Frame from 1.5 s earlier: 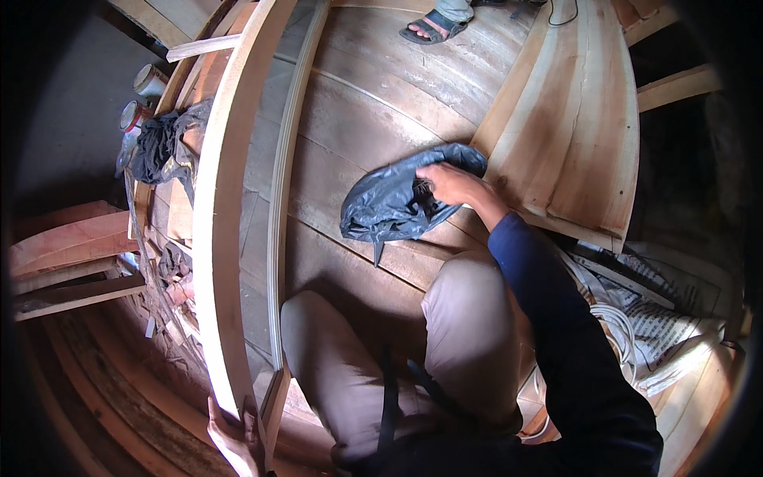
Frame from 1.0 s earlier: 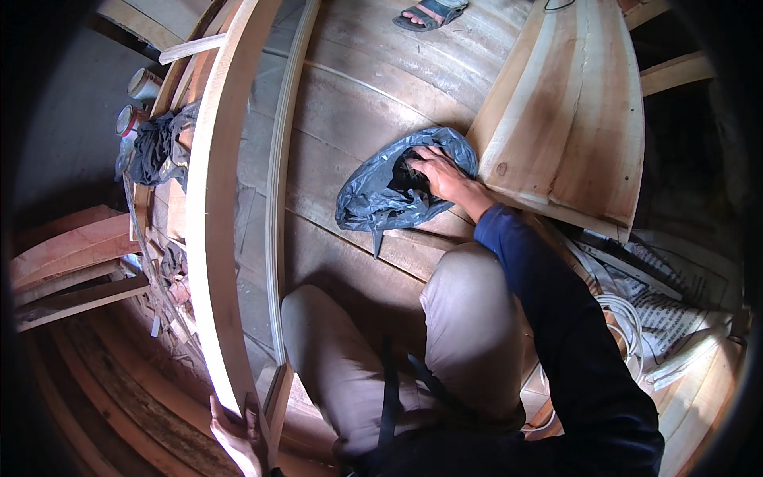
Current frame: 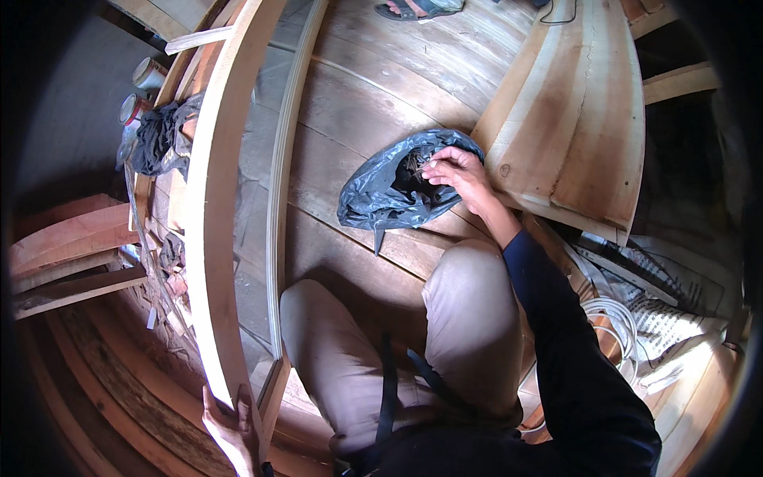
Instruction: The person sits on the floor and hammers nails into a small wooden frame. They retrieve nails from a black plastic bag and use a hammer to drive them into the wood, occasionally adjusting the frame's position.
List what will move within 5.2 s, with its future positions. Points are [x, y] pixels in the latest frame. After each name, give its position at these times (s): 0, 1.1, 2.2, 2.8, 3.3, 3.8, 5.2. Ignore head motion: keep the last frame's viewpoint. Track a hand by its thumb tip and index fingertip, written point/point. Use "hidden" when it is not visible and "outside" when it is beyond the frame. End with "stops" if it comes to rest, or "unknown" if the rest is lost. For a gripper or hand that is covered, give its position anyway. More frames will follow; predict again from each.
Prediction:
right hand: [434, 159]/[431, 160] [414, 157]/[415, 154] [408, 176]/[402, 153] [413, 165]/[407, 144] [425, 160]/[427, 153] [427, 169]/[431, 156] [421, 152]/[431, 154]

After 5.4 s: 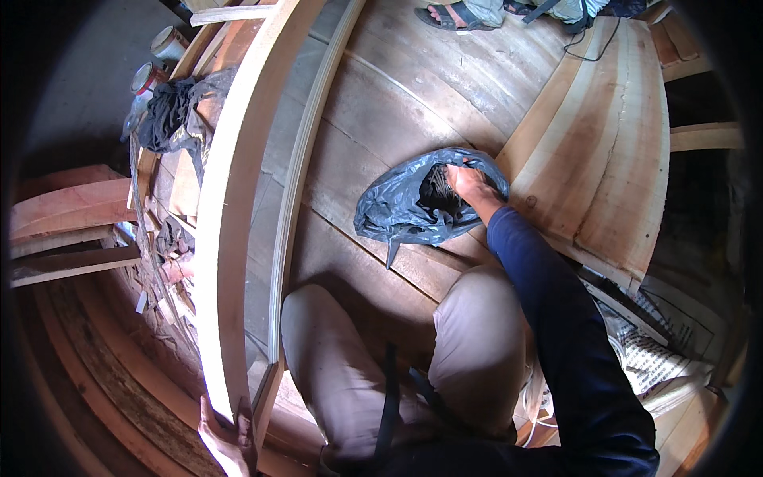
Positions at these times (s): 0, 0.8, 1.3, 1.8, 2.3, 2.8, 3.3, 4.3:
wooden window frame with hinge: [243, 155] [248, 148] [250, 144] [238, 205] [197, 296] [170, 318] [195, 305] [223, 273]
small metal nail: hidden [453, 194] [461, 234] [340, 377] [230, 434] [218, 426] [223, 410] [217, 409]
left hand: [240, 404]/[208, 398] [234, 401]/[196, 384] [239, 387]/[218, 381] [238, 396]/[202, 372] [236, 429]/[209, 414] [229, 427]/[219, 415] [228, 418]/[225, 410] [221, 416]/[219, 410]
right hand: [444, 167]/[450, 168] [453, 189]/[452, 186] [468, 240]/[458, 206] [354, 384]/[317, 339] [227, 430]/[219, 418] [219, 431]/[214, 429] [273, 373]/[251, 348] [494, 237]/[492, 227]

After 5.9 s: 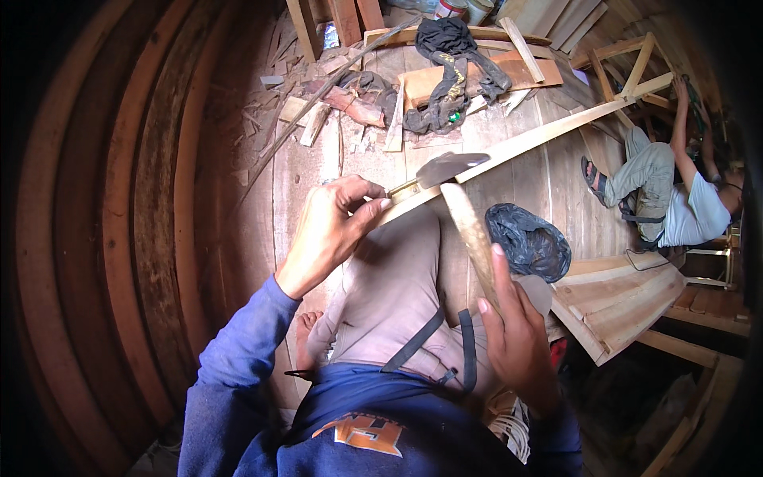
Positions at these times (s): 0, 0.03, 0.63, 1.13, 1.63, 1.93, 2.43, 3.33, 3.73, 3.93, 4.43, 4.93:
wooden window frame with hinge: [525, 142] [525, 142] [520, 148] [517, 146] [525, 146] [514, 150] [510, 149] [507, 148] [511, 148] [511, 148] [517, 148] [524, 139]
wooden-handled hammer: [467, 224] [475, 224] [459, 238] [457, 229] [489, 228] [450, 240] [461, 226] [461, 223] [465, 226] [461, 230] [521, 211] [493, 230]
left hand: [383, 206]/[379, 201] [383, 206]/[379, 201] [385, 207]/[381, 201] [381, 205]/[380, 199] [384, 207]/[380, 201] [384, 209]/[380, 202] [387, 209]/[385, 201] [369, 239]/[380, 196] [370, 242]/[383, 199] [367, 240]/[383, 201] [397, 219]/[386, 188] [393, 202]/[383, 190]
right hand: [487, 306]/[500, 251] [489, 306]/[506, 251] [483, 312]/[495, 256] [480, 315]/[490, 256] [497, 320]/[516, 258] [488, 325]/[493, 259] [497, 322]/[502, 253] [499, 320]/[506, 251] [499, 322]/[503, 254] [496, 323]/[501, 254] [521, 321]/[541, 253] [506, 319]/[517, 264]

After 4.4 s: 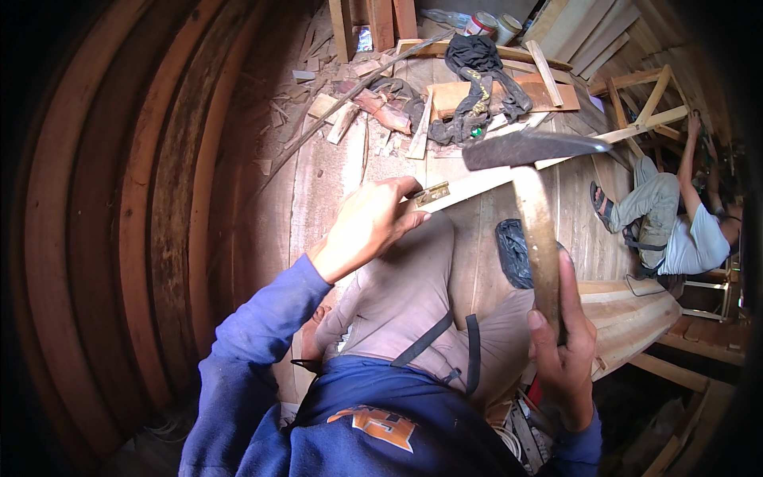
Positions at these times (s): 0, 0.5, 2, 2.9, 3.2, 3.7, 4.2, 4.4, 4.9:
wooden window frame with hinge: [536, 165] [544, 158] [531, 167] [492, 178] [480, 179] [477, 172] [482, 172] stops
wooden-handled hammer: [538, 221] [510, 237] [499, 256] [481, 264] [497, 283] [507, 301] [484, 280] [484, 280] [478, 287]
left hand: [423, 219]/[414, 190] [421, 203]/[411, 191] [409, 205]/[404, 201] [380, 260]/[410, 205] [384, 267]/[411, 203] [378, 259]/[408, 198] [383, 261]/[414, 200] stops
right hand: [532, 319]/[553, 259] [517, 319]/[529, 269] [501, 327]/[520, 282] [489, 333]/[502, 290] [492, 355]/[511, 315] [496, 367]/[517, 327] [483, 354]/[500, 315] [481, 353]/[499, 314] [475, 352]/[494, 311]

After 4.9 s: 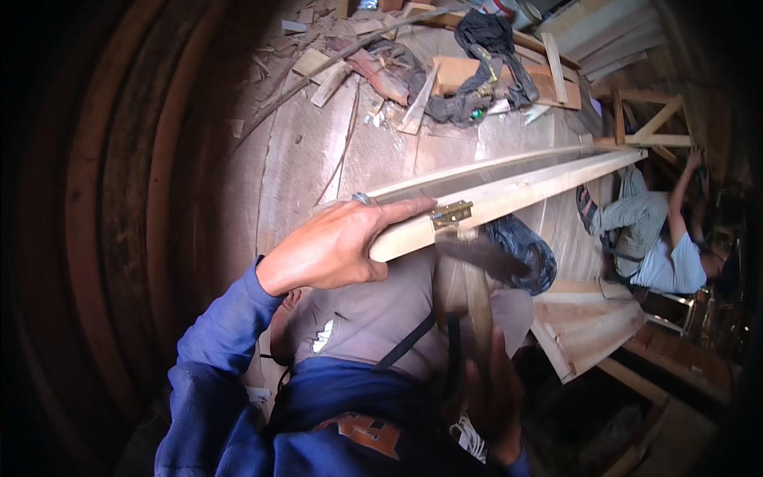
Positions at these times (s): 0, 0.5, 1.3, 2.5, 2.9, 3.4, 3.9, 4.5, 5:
wooden window frame with hinge: [513, 184] [512, 187] [510, 182] [535, 184] [518, 187] [550, 180] [546, 178] [568, 183] [548, 187]
wooden-handled hammer: [479, 298] [481, 292] hidden [486, 138] [478, 157] [464, 170] [464, 122] [481, 179] [522, 194]
left hand: [379, 266]/[425, 200] [383, 267]/[426, 213] [368, 260]/[417, 202] [376, 265]/[423, 207] [376, 260]/[421, 202] [367, 258]/[412, 201] [368, 254]/[417, 193] [372, 268]/[417, 207] [373, 266]/[419, 205]
right hand: [469, 366]/[494, 326] [471, 370]/[495, 331] [468, 367]/[488, 327] [448, 218]/[467, 198] [445, 221]/[467, 205] [445, 224]/[469, 202] [444, 200]/[466, 182] [444, 234]/[458, 226] [482, 270]/[498, 257]

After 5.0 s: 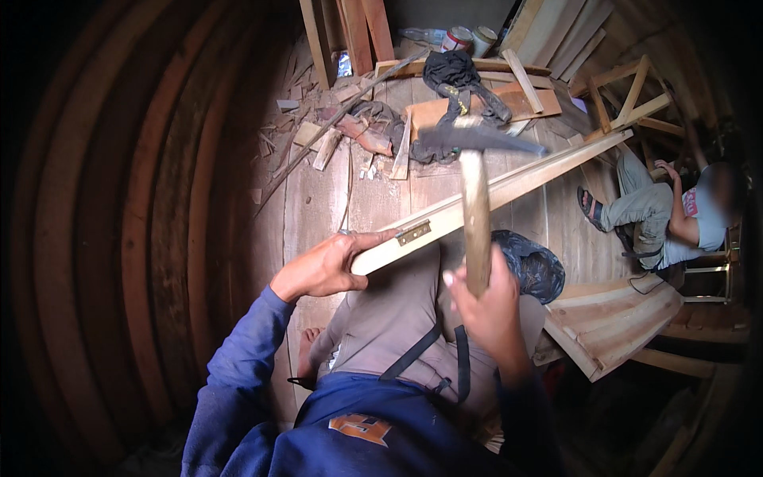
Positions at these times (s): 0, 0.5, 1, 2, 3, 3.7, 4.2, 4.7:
wooden window frame with hinge: [503, 191] [489, 189] [490, 190] [499, 189] [480, 195] [500, 190] [501, 185] [494, 189]
wooden-handled hammer: [476, 203] [461, 296] [453, 284] [482, 270] [510, 226] [415, 139] [461, 157] [469, 224]
left hand: [367, 284]/[398, 232] [353, 273]/[396, 221] [365, 284]/[402, 231] [355, 276]/[387, 227] [376, 248]/[397, 203] [397, 218]/[399, 204] [393, 210]/[397, 203] [389, 209]/[388, 202]
right hand: [454, 273]/[469, 262] [471, 352]/[480, 330] [467, 346]/[475, 322] [480, 328]/[491, 308] [473, 284]/[486, 276] [407, 202]/[424, 174] [431, 213]/[447, 207] [461, 280]/[467, 275]

